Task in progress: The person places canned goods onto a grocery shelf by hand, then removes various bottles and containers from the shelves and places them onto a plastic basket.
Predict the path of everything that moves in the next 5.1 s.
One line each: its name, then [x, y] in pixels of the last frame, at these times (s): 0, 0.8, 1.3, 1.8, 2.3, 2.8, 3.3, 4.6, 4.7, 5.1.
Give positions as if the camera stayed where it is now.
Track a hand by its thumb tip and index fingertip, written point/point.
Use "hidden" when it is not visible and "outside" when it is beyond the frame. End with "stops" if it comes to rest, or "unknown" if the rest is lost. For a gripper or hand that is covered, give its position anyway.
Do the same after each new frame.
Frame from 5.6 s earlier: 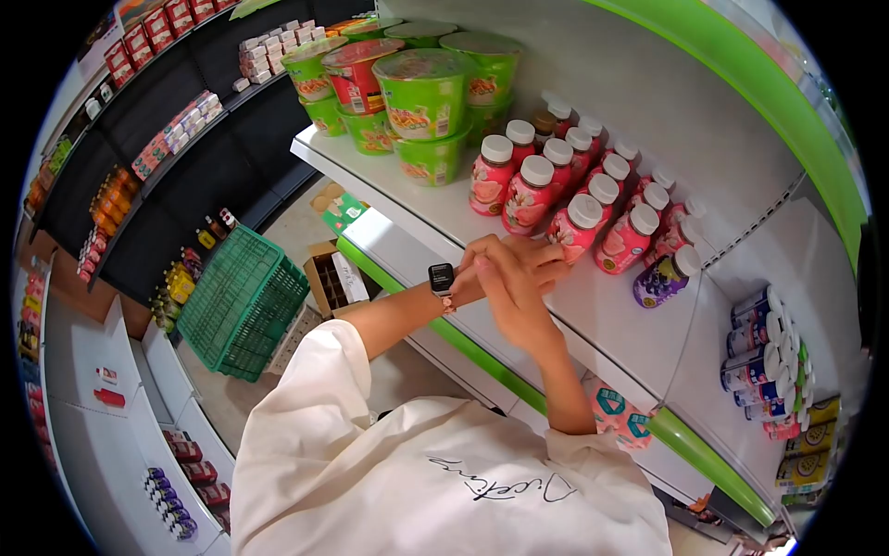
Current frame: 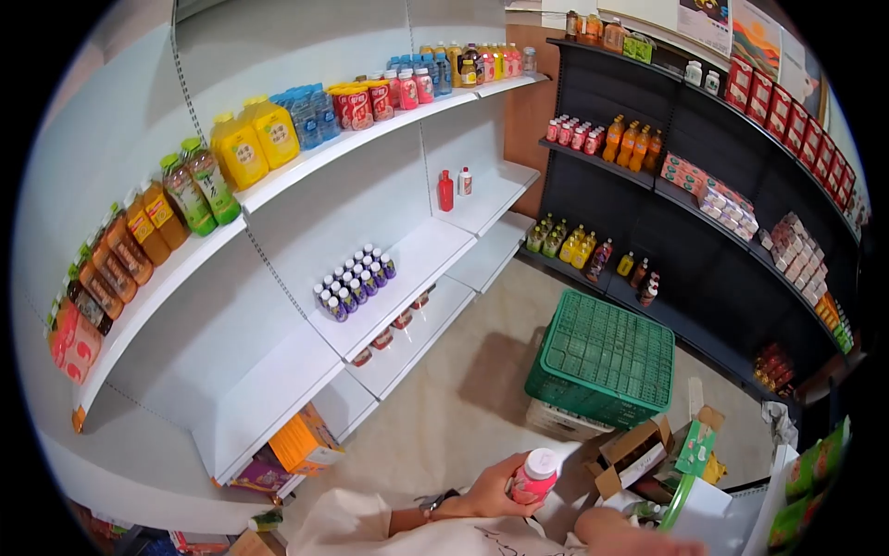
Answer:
pink drink bottle with white cap: [533, 478] [497, 236] [477, 205] [465, 147] [503, 134] [566, 144] [602, 155] [657, 159] [663, 158] [669, 164]
left hand: [535, 499]/[535, 453] [512, 256]/[488, 230] [487, 220]/[470, 202] [475, 153]/[458, 139] [509, 141]/[498, 129] [563, 151]/[564, 141] [591, 157]/[606, 154] [650, 162]/[655, 155] [658, 162]/[661, 155] [666, 170]/[666, 162]
right hand: outside [497, 241]/[499, 224] [476, 203]/[476, 200] [462, 151]/[466, 146] [501, 135]/[504, 133] [559, 140]/[569, 144] [594, 147]/[608, 159] [651, 157]/[662, 159] [658, 158]/[668, 158] [665, 165]/[672, 163]

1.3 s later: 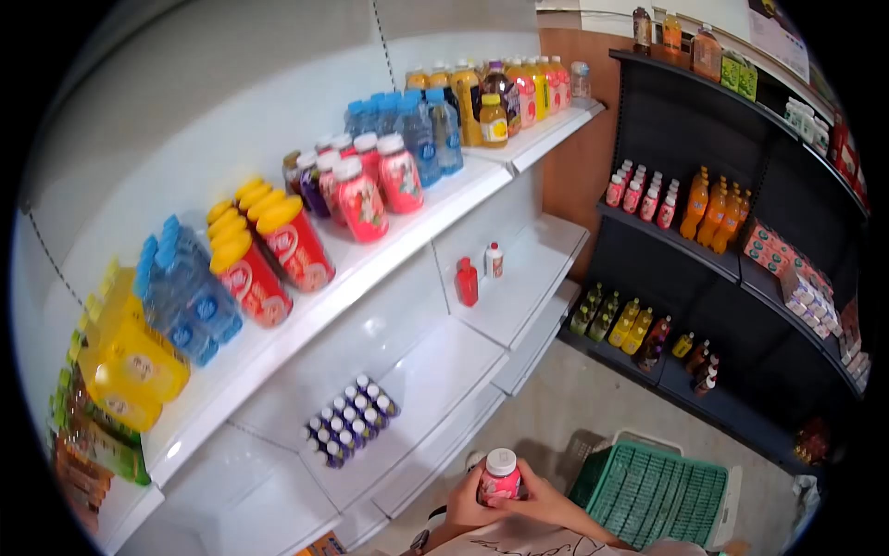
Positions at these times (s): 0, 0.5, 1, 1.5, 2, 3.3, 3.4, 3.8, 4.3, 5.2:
pink drink bottle with white cap: [500, 478] [486, 327] [560, 257] [658, 259] [706, 278] [755, 248] [760, 244] [760, 245] [758, 249] [711, 295]
left hand: [513, 503]/[489, 459] [506, 344]/[474, 304] [571, 278]/[550, 244] [654, 278]/[653, 249] [691, 282]/[711, 272] [746, 254]/[751, 241] [754, 251]/[757, 238] [757, 255]/[756, 240] [753, 265]/[751, 256] [714, 283]/[718, 290]
right hand: [495, 501]/[500, 462] [479, 349]/[489, 315] [557, 268]/[561, 250] [651, 259]/[661, 258] [698, 267]/[714, 283] [749, 247]/[761, 248] [754, 245]/[765, 245] [756, 248]/[764, 244] [754, 250]/[762, 250] [705, 285]/[716, 302]

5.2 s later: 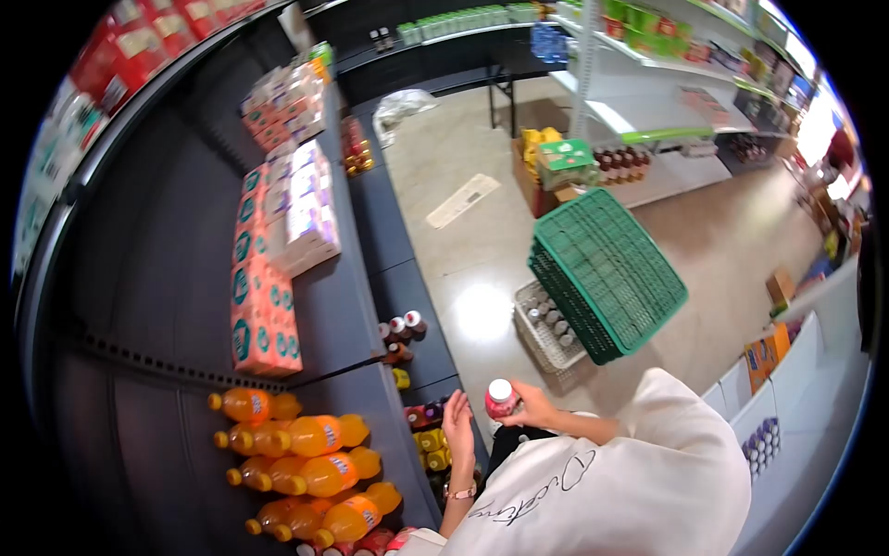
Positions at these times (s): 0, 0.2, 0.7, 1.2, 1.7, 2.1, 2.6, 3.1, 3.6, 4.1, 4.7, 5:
pink drink bottle with white cap: [501, 400] [542, 394] [673, 370] [706, 367] [685, 312] [651, 267] stops
left hand: [467, 407]/[459, 393] [527, 390]/[533, 381] [700, 374]/[693, 353] [734, 361]/[730, 345] [706, 300]/[698, 290] [670, 261]/[659, 253] [674, 255]/[662, 242] [717, 270]/[712, 258] [727, 253]/[721, 253] [708, 229]/[706, 234] [744, 180]/[742, 183] [766, 163]/[766, 165]
right hand: [497, 420]/[499, 385] [541, 414]/[550, 382] [680, 385]/[692, 360] [713, 372]/[721, 354] [697, 313]/[695, 298] [676, 269]/[666, 269] [716, 320]/[713, 321] [733, 306]/[730, 308] [762, 313]/[760, 317] [760, 271]/[757, 275] [778, 132]/[774, 130] [800, 122]/[797, 119]

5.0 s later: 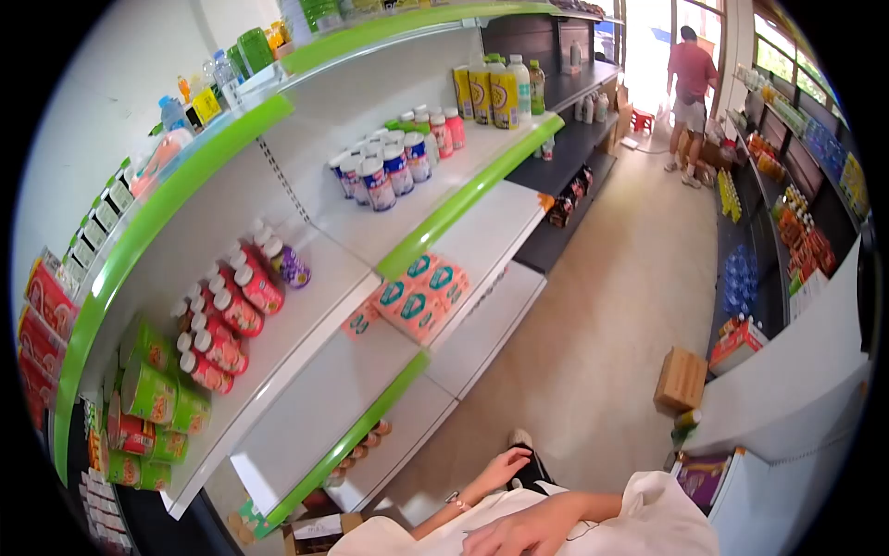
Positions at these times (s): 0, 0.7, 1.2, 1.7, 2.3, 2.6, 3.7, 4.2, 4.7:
blue and white can with white lid: [378, 185] [378, 185] [378, 185] [380, 197] [461, 268] [524, 350] outside outside hidden
left hand: [525, 459]/[529, 452] [501, 260]/[500, 256] [415, 188]/[388, 188] [387, 165]/[363, 175] [471, 230]/[450, 262] [550, 306]/[536, 353] outside outside unknown
right hand: outside [511, 262]/[497, 267] [416, 187]/[410, 180] [401, 196]/[388, 186] [490, 243]/[455, 261] [561, 314]/[533, 345] outside outside unknown

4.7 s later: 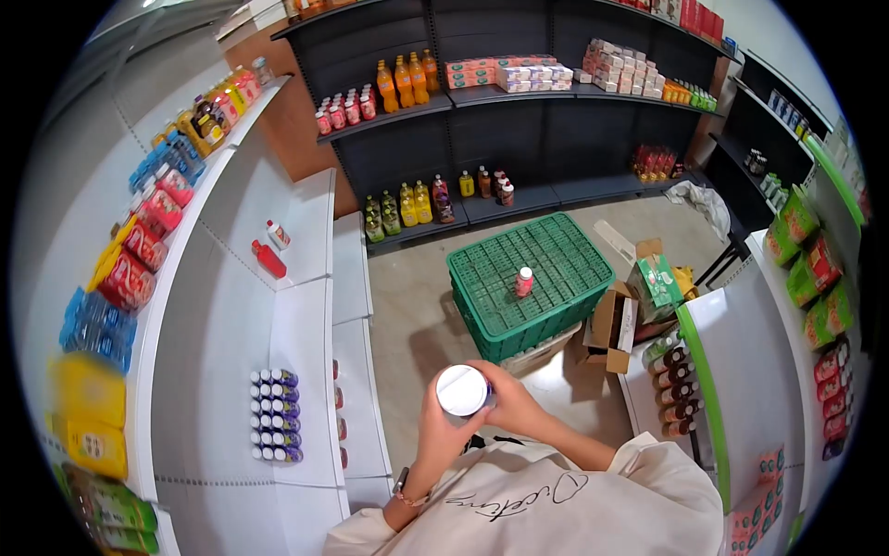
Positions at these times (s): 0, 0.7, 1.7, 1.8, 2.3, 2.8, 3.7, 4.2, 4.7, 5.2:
blue and white can with white lid: [465, 393] [472, 314] [488, 264] stops
left hand: [487, 411]/[451, 376] [475, 305]/[465, 279] [490, 252]/[486, 235] [491, 251]/[486, 234] [487, 257]/[482, 240] [405, 409]/[402, 407] [470, 433]/[468, 431] [579, 504]/[576, 501] [630, 531]/[628, 529] [704, 551]/[704, 549]
right hand: [472, 412]/[471, 366] [465, 318]/[473, 294] [490, 262]/[496, 253] [492, 259]/[497, 251] [506, 329]/[507, 328] [507, 405]/[508, 404] [531, 516]/[529, 515] outside outside outside

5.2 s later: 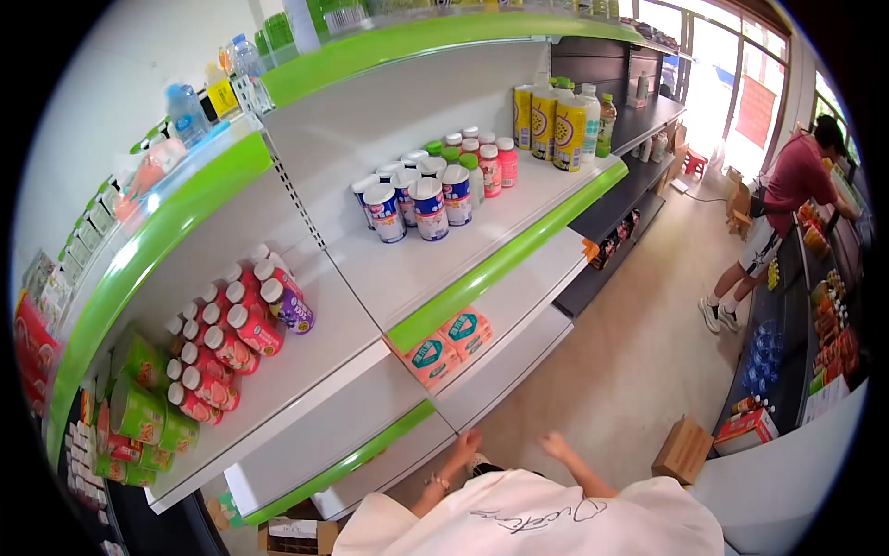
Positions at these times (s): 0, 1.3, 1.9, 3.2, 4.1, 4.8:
blue and white can with white lid: [431, 210] [428, 200] [453, 305] outside outside outside
left hand: [480, 439]/[479, 434] [442, 207]/[433, 180] [471, 278]/[433, 274] outside unknown
right hand: [536, 440]/[538, 440] [448, 225]/[442, 188] [454, 323]/[421, 299] outside outside outside

